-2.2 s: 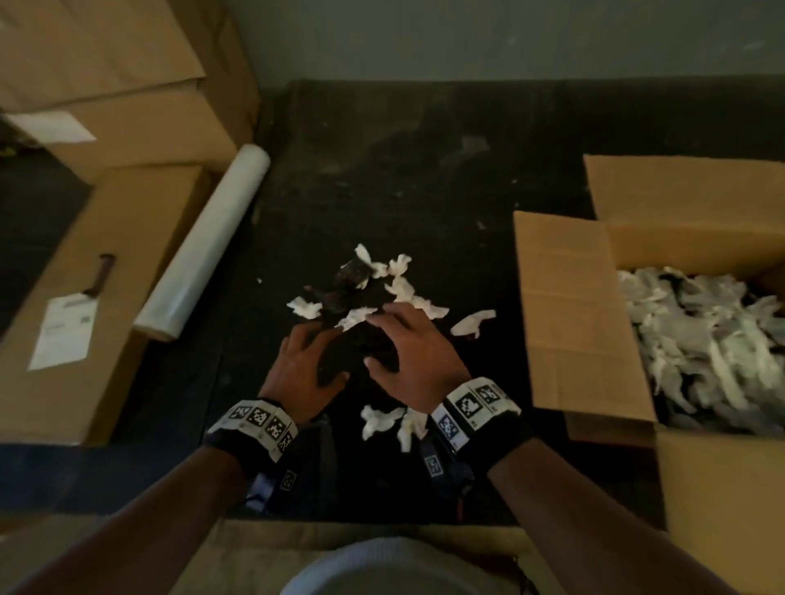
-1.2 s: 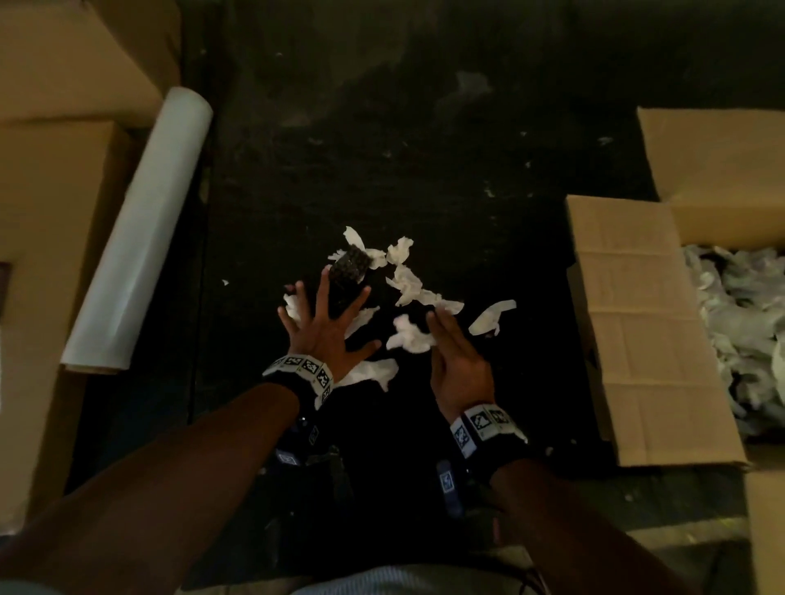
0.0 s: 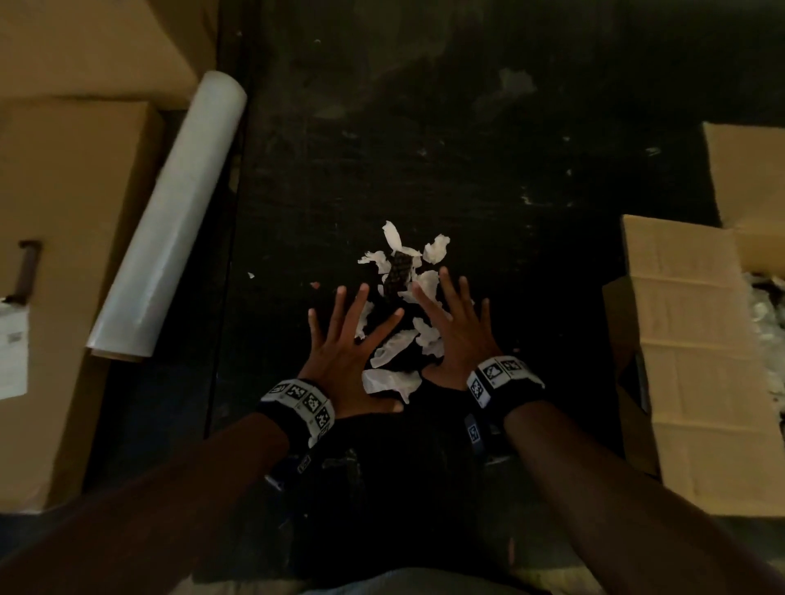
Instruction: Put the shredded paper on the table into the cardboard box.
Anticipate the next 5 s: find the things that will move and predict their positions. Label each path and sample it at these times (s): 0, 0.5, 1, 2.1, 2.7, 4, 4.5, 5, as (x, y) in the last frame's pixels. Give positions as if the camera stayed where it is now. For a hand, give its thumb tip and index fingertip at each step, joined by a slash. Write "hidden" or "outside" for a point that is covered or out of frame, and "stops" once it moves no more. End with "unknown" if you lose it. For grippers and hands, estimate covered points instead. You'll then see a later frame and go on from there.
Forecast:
white shredded paper bunch: (424, 288) (423, 330) (443, 260) (434, 212) (440, 315) (474, 266) outside outside
black and white shredded paper bunch: (388, 294) (403, 307) (374, 286) (369, 259) (378, 358) (386, 307) (773, 263) outside
left hand: (403, 408)/(397, 311) (393, 356)/(407, 328) (361, 323)/(373, 297) (368, 277)/(375, 248) (357, 392)/(385, 355) (352, 345)/(394, 294) (664, 296)/outside outside
right hand: (416, 372)/(416, 285) (439, 341)/(418, 303) (448, 291)/(443, 251) (436, 227)/(436, 201) (450, 336)/(437, 304) (496, 319)/(475, 256) outside outside

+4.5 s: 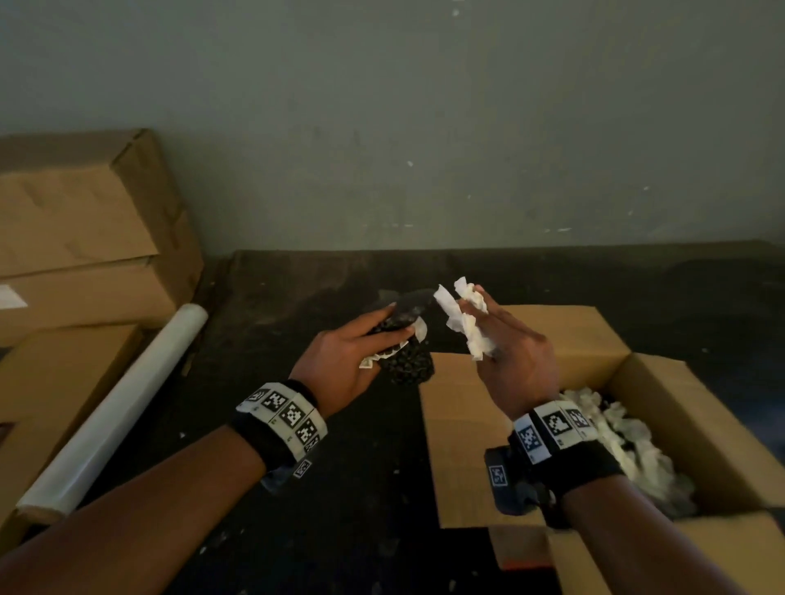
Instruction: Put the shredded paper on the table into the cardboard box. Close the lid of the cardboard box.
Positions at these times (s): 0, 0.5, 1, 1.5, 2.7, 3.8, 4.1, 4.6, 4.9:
white shredded paper bunch: (465, 318) (638, 369) (633, 405) (584, 408) (631, 409) hidden hidden hidden hidden
black and white shredded paper bunch: (404, 345) (605, 389) (615, 414) (527, 412) (593, 411) hidden hidden hidden hidden
Glodway cardboard box: (601, 448) (601, 448) (601, 448) (601, 448) (615, 452) (646, 478) (639, 478) (633, 446) (622, 439)
left hand: (376, 368)/(406, 326) (576, 402)/(603, 375) (630, 462)/(593, 369) (550, 504)/(558, 416) (590, 419)/(558, 378) (595, 501)/(597, 485) (528, 554)/(569, 504) (564, 485)/(514, 424) (617, 499)/(592, 442)
right hand: (480, 353)/(461, 305) (654, 394)/(638, 370) (644, 449)/(618, 364) (629, 468)/(582, 405) (675, 410)/(660, 375) (742, 486)/(707, 471) outside/(733, 479) (747, 482)/(736, 422) (726, 480)/(707, 401)

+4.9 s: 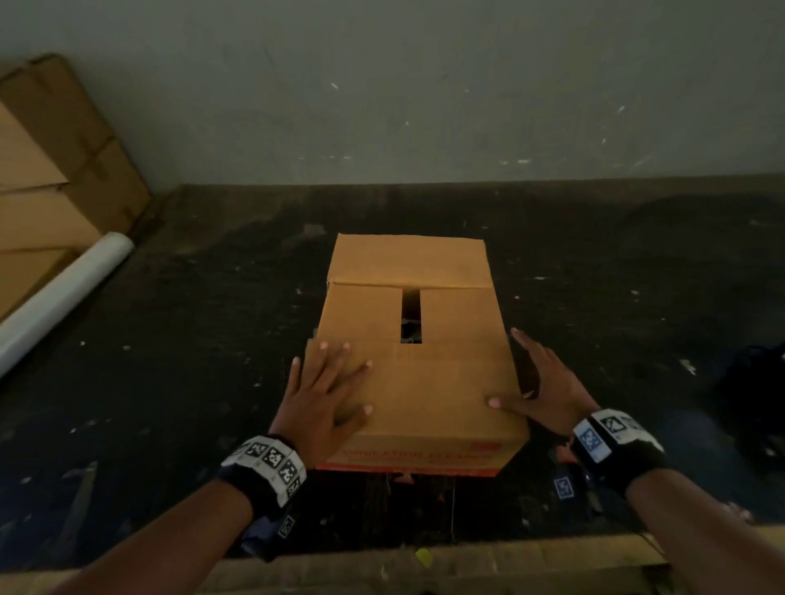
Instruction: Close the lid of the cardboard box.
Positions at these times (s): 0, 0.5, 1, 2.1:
Glodway cardboard box: (413, 359) (417, 349) (415, 367) (370, 403)
left hand: (369, 408)/(370, 358) (370, 405)/(370, 360) (372, 390)/(322, 315) (317, 429)/(278, 363)
right hand: (490, 401)/(515, 328) (462, 277)/(501, 245) (477, 361)/(483, 317) (430, 409)/(456, 353)

